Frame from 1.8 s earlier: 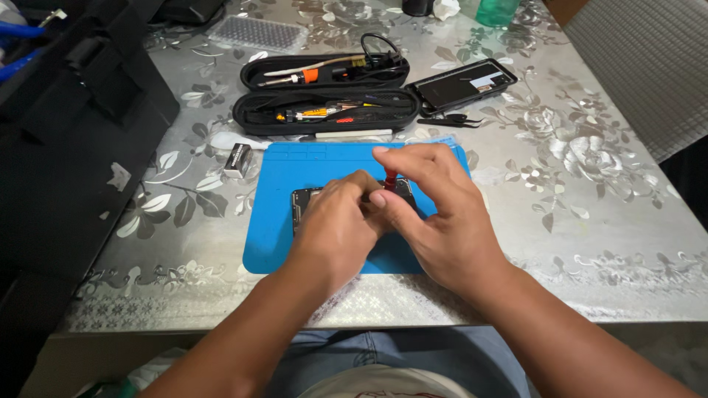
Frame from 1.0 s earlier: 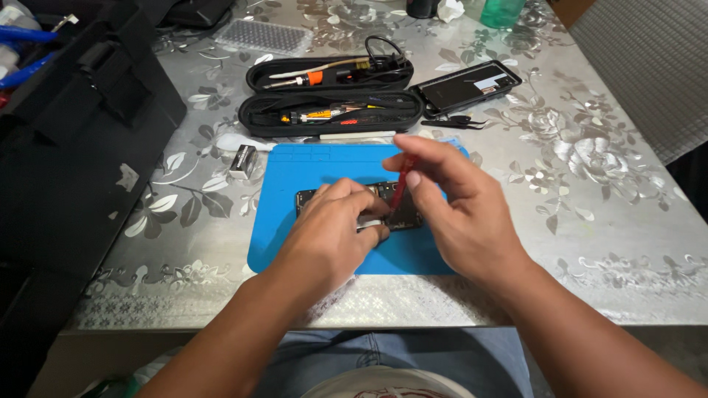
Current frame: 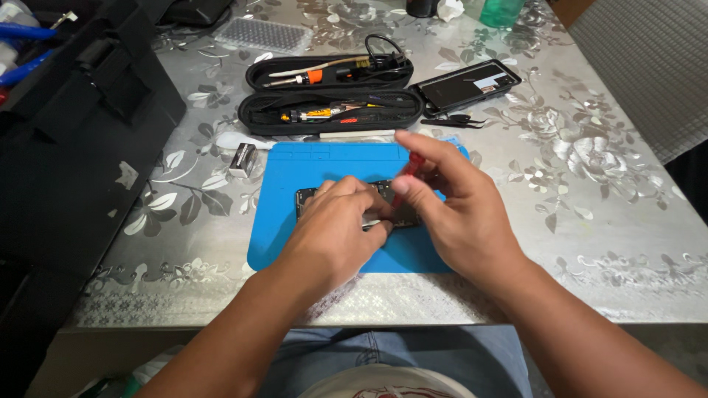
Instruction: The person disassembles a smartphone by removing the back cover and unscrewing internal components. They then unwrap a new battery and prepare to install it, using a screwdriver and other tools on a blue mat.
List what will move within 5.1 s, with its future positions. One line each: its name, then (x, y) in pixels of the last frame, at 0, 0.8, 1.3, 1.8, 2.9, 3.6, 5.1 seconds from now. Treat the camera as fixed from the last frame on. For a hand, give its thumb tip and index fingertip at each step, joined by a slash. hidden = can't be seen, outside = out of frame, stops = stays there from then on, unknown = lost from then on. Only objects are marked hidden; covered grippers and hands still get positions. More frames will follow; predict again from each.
red precision screwdriver: (408, 174) (411, 177) (436, 163) (439, 166) (432, 163) (423, 166) (403, 165)
left hand: (386, 229)/(386, 217) (387, 226)/(384, 220) (386, 226)/(379, 223) (318, 147)/(306, 142) (328, 161)/(323, 152) stops
right hand: (399, 186)/(396, 139) (419, 177)/(417, 132) (449, 158)/(458, 117) (450, 158)/(458, 124) (439, 165)/(460, 118) (420, 173)/(433, 125) (394, 185)/(391, 141)

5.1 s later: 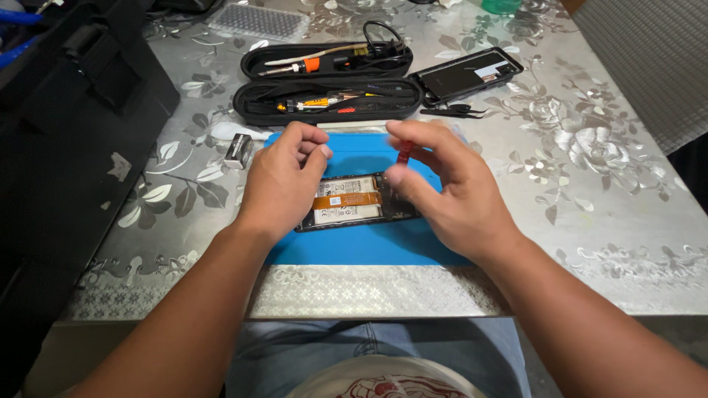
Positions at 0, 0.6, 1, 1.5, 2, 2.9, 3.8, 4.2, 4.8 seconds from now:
red precision screwdriver: (404, 156) (407, 153) (407, 165) (405, 152) (409, 158) (445, 144) (450, 144) (449, 143) (425, 143)
left hand: (327, 152)/(323, 143) (363, 175)/(366, 156) (378, 198)/(383, 159) (386, 205)/(384, 162) (382, 206)/(386, 157) (325, 148)/(314, 106) (319, 140)/(315, 118) stops
right hand: (395, 176)/(392, 130) (401, 173)/(398, 125) (405, 162)/(397, 119) (396, 169)/(390, 121) (412, 161)/(411, 109) (451, 136)/(474, 95) (453, 131)/(476, 95) (450, 132)/(472, 93) (419, 160)/(415, 117)

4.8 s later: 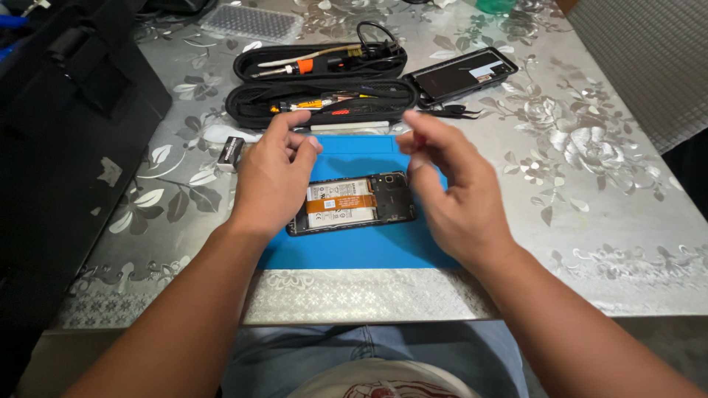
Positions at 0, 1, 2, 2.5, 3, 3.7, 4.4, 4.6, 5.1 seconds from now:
red precision screwdriver: (419, 145) (425, 161) (425, 147) (423, 164) (430, 142) (425, 143) (435, 142) (437, 142) (452, 134)
left hand: (314, 143)/(307, 118) (308, 138)/(305, 118) (309, 139)/(306, 119) (309, 139)/(307, 119) (319, 144)/(315, 121) (386, 176)/(398, 159) (396, 188)/(412, 167) (400, 190)/(414, 169) (385, 167)/(392, 150)
right hand: (414, 162)/(410, 119) (431, 157)/(427, 117) (426, 158)/(427, 116) (427, 148)/(432, 99) (419, 156)/(429, 105) (413, 160)/(426, 109) (431, 145)/(454, 95) (434, 142)/(460, 92) (453, 130)/(487, 88)

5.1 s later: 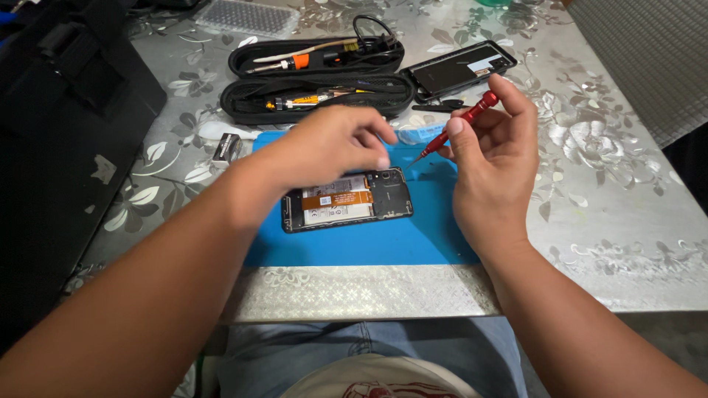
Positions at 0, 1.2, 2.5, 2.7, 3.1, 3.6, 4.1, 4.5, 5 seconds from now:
red precision screwdriver: (454, 128) (444, 134) (443, 138) (442, 137) (425, 134) (411, 129) (416, 120) (418, 132) (413, 112)
left hand: (386, 162)/(392, 146) (300, 123)/(309, 114) (300, 122)/(304, 117) (300, 123)/(304, 115) (303, 123)/(309, 117) (338, 124)/(342, 114) (391, 144)/(402, 120) (389, 149)/(402, 128) (411, 148)/(406, 134)
right hand: (455, 124)/(489, 82) (445, 131)/(473, 87) (446, 133)/(469, 98) (445, 134)/(468, 99) (414, 125)/(425, 92) (403, 121)/(403, 82) (401, 130)/(404, 85) (407, 118)/(412, 76) (404, 129)/(404, 81)

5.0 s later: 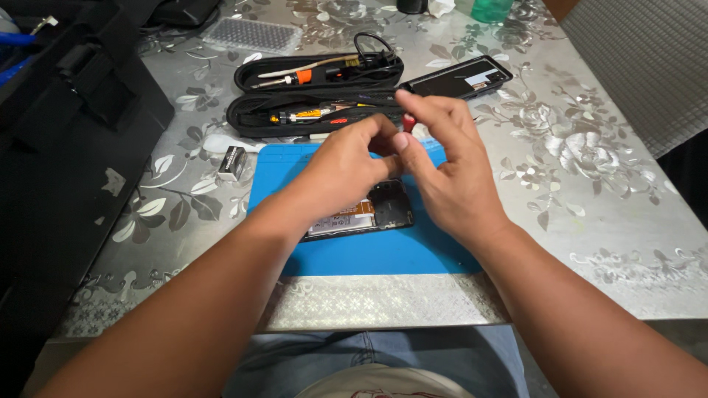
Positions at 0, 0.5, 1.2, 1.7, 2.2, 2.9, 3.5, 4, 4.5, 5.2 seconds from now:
red precision screwdriver: (407, 126) (419, 134) (423, 143) (443, 136) (459, 136) (422, 182) (413, 193) stops
bubble-wrapped replacement part: (252, 35) (252, 35) (252, 35) (252, 35) (252, 35) (252, 35) (252, 35) (252, 35) (248, 39) (231, 39)
left hand: (407, 159)/(402, 146) (393, 165)/(405, 148) (392, 176)/(408, 147) (399, 177)/(410, 149) (400, 166)/(408, 137) (303, 135)/(298, 121) (286, 69)/(283, 57) (292, 52)/(283, 33) (286, 51)/(277, 27) (277, 54)/(270, 42)
right hand: (399, 142)/(398, 97) (405, 138)/(412, 99) (425, 130)/(427, 88) (437, 132)/(464, 84) (447, 126)/(471, 105) (418, 160)/(424, 150) (335, 105)/(332, 83) (306, 56)/(301, 35) stops

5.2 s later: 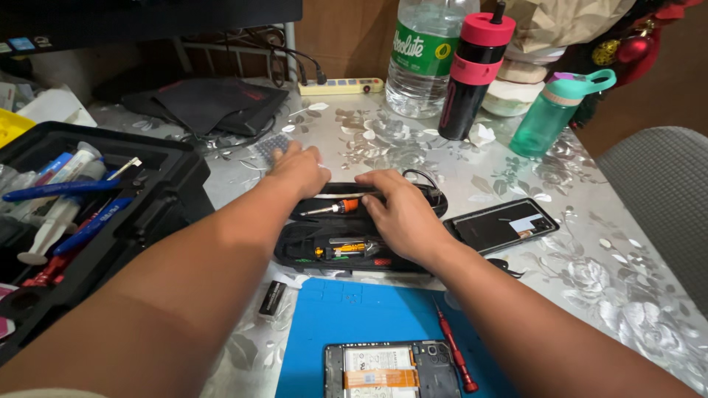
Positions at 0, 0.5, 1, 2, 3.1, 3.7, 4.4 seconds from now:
bubble-wrapped replacement part: (282, 151) (307, 136) (384, 214) (400, 247) (409, 272) (420, 294) (411, 315)
left hand: (325, 175)/(319, 161) (294, 140)/(280, 116) (332, 201)/(350, 188) (377, 251)/(409, 236) (398, 313)/(412, 286) (443, 351)/(437, 319) (446, 340)/(446, 326)
right hand: (365, 199)/(359, 181) (384, 214)/(379, 190) (454, 232)/(451, 204) (450, 313)/(457, 286) (450, 301)/(453, 291) (454, 333)/(458, 326) (453, 337)/(455, 335)

